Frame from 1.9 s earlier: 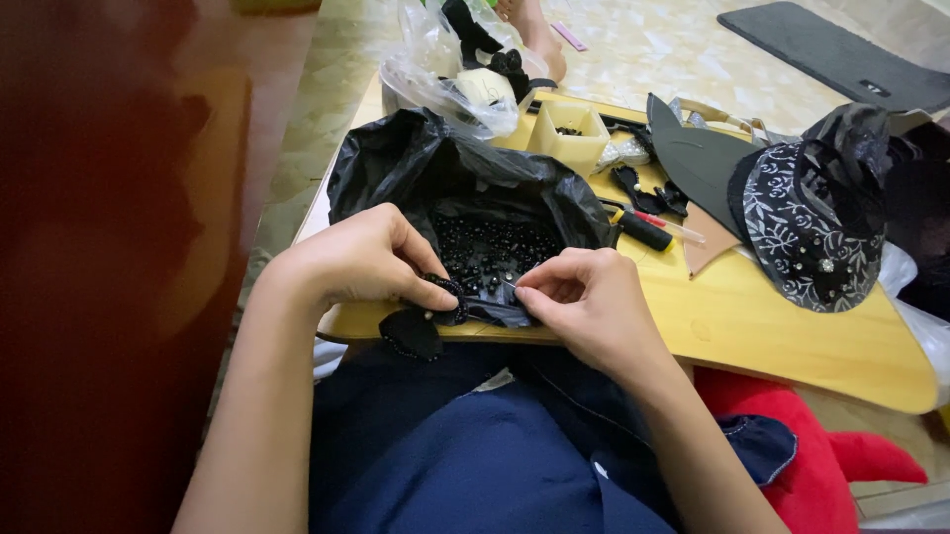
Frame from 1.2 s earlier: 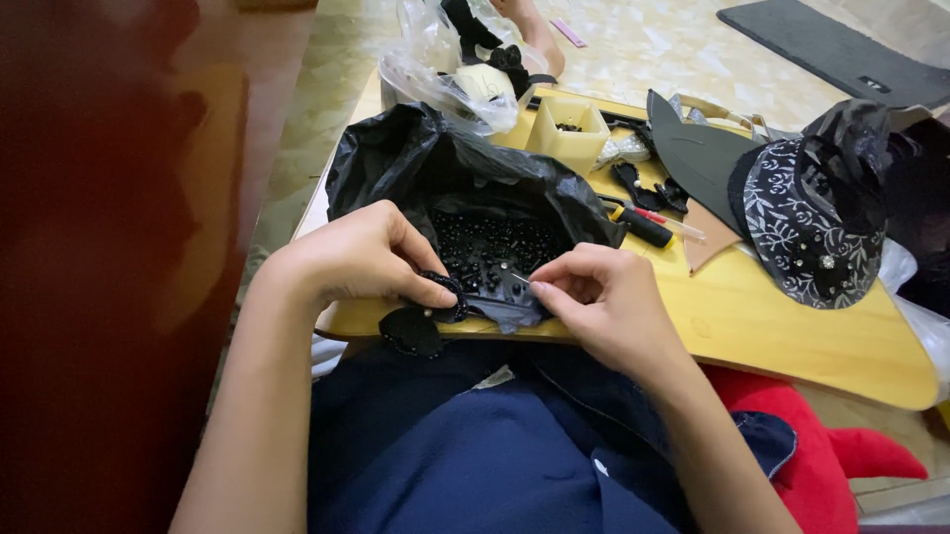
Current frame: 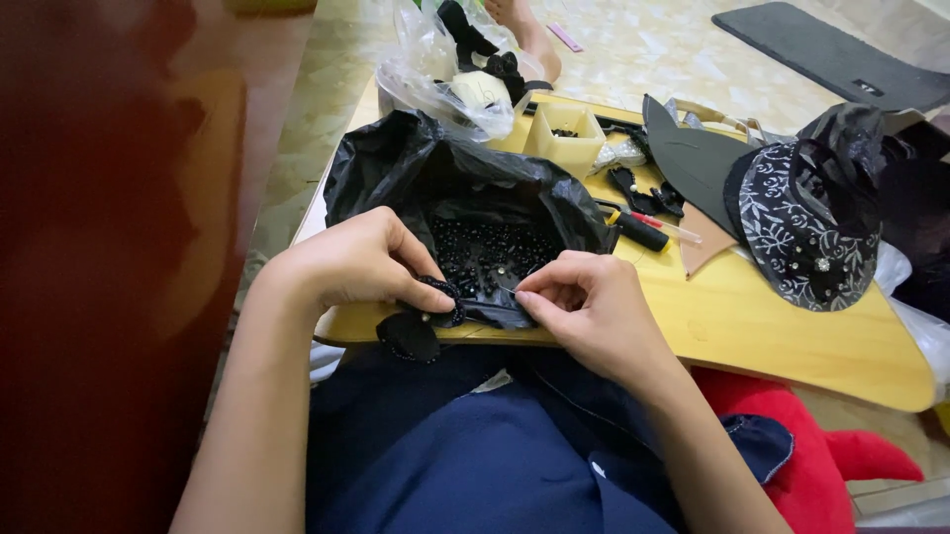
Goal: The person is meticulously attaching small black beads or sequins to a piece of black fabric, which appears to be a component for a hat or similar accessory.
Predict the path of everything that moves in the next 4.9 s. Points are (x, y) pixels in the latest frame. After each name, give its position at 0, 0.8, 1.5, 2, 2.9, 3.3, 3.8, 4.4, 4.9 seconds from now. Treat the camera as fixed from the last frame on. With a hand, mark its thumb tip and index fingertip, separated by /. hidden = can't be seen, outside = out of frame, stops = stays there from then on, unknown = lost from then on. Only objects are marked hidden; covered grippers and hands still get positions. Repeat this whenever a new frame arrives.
thin sewing needle: (508, 289) (507, 287) (502, 262) (499, 264) (496, 264) (499, 258) (493, 277) stops
right hand: (528, 304)/(520, 294) (524, 305)/(508, 288) (517, 271)/(512, 263) (516, 271)/(508, 264) (513, 276)/(503, 261) (513, 269)/(504, 261) (509, 285)/(500, 281) stops

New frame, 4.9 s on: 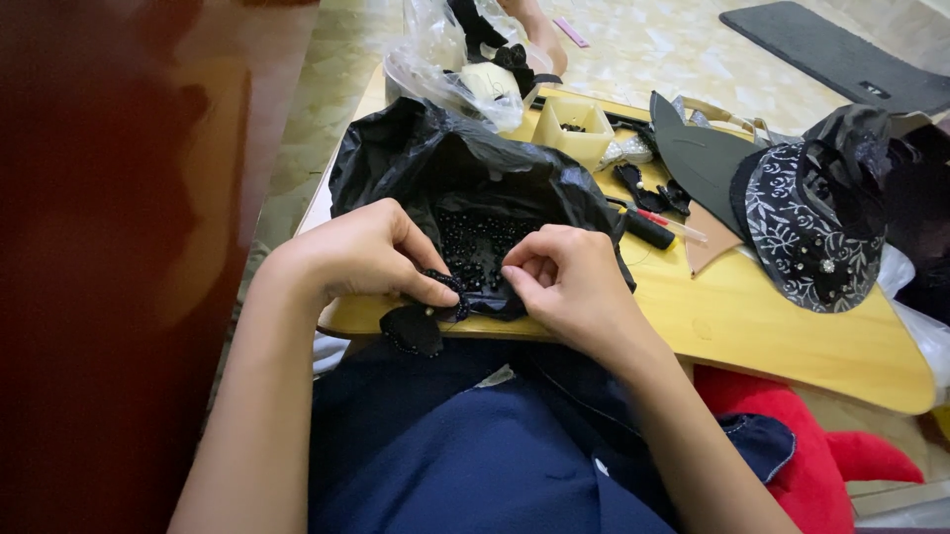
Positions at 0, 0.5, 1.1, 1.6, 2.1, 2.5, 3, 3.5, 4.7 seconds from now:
thin sewing needle: (499, 268) (497, 268) (493, 269) (495, 272) (496, 273) (494, 271) (502, 281) (486, 294) (484, 294)
right hand: (517, 280)/(507, 274) (513, 280)/(506, 274) (507, 280)/(494, 270) (512, 281)/(503, 275) (513, 282)/(503, 276) (510, 283)/(494, 273) (526, 291)/(516, 285) (520, 301)/(512, 299) (517, 300)/(505, 288)

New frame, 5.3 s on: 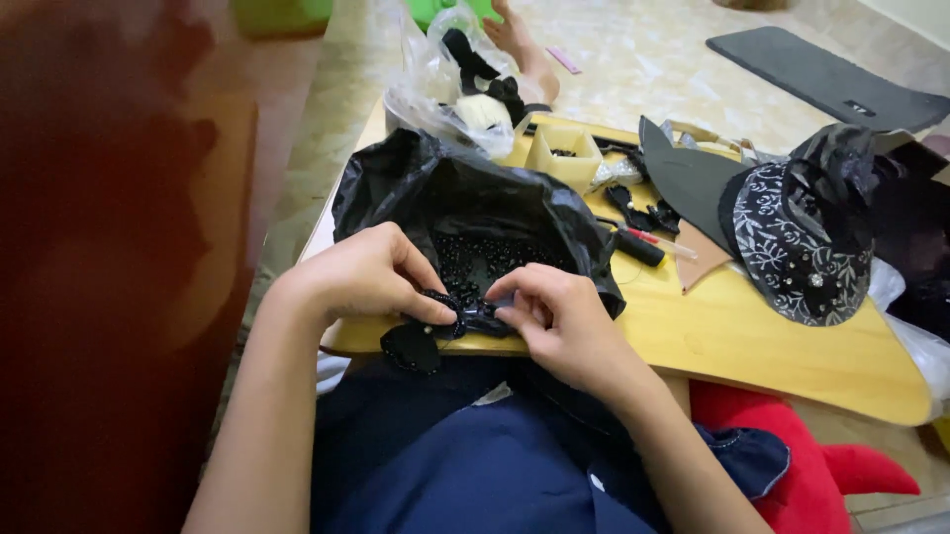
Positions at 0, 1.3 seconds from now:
thin sewing needle: (484, 309) (557, 218)
left hand: (441, 323)/(445, 307) (534, 192)/(550, 200)
right hand: (504, 316)/(493, 304) (563, 206)/(552, 215)

